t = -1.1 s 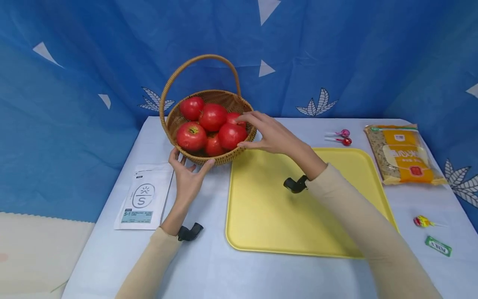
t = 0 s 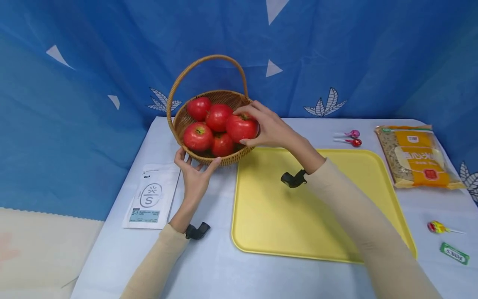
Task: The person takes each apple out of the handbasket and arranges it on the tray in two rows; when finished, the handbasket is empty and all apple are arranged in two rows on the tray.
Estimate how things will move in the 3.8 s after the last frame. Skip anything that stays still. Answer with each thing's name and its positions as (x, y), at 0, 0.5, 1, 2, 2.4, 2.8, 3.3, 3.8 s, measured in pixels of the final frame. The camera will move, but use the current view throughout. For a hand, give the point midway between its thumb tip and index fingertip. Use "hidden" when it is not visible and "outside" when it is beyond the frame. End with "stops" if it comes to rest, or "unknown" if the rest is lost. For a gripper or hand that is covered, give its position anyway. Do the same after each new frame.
red apple: (242, 127) (274, 161) (269, 172) stops
red apple: (219, 117) (219, 117) (219, 117) (220, 115) (275, 127) (301, 164) stops
right hand: (238, 128) (271, 164) (263, 173) (217, 116) (274, 129) (302, 165) (283, 146) (199, 131)

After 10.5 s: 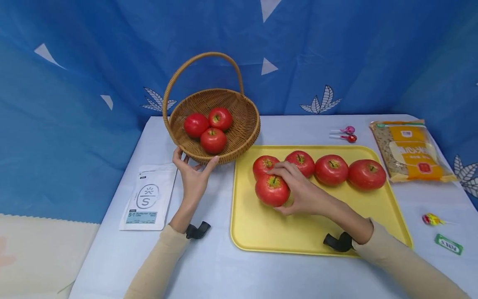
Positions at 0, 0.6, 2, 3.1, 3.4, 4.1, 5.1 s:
red apple: (272, 189) (268, 198) stops
red apple: (214, 140) (214, 140) (217, 135) (302, 197) stops
red apple: (196, 125) (196, 125) (196, 125) (196, 125) (196, 125) (213, 141) (232, 121)
right hand: (271, 192) (260, 193) (213, 137) (300, 203) (284, 188) (212, 141) (227, 124)

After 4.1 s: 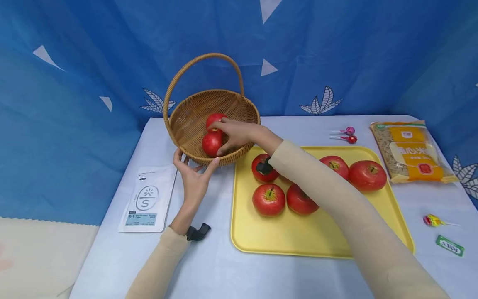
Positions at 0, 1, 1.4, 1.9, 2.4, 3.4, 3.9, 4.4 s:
red apple: (214, 143) (233, 123) (315, 163) (339, 203) stops
red apple: (216, 122) (216, 122) (216, 122) (216, 122) (216, 122) (216, 126) (216, 127) (222, 114)
right hand: (212, 142) (228, 126) (310, 165) (332, 207) (298, 172) (212, 130) (213, 129) (219, 117)

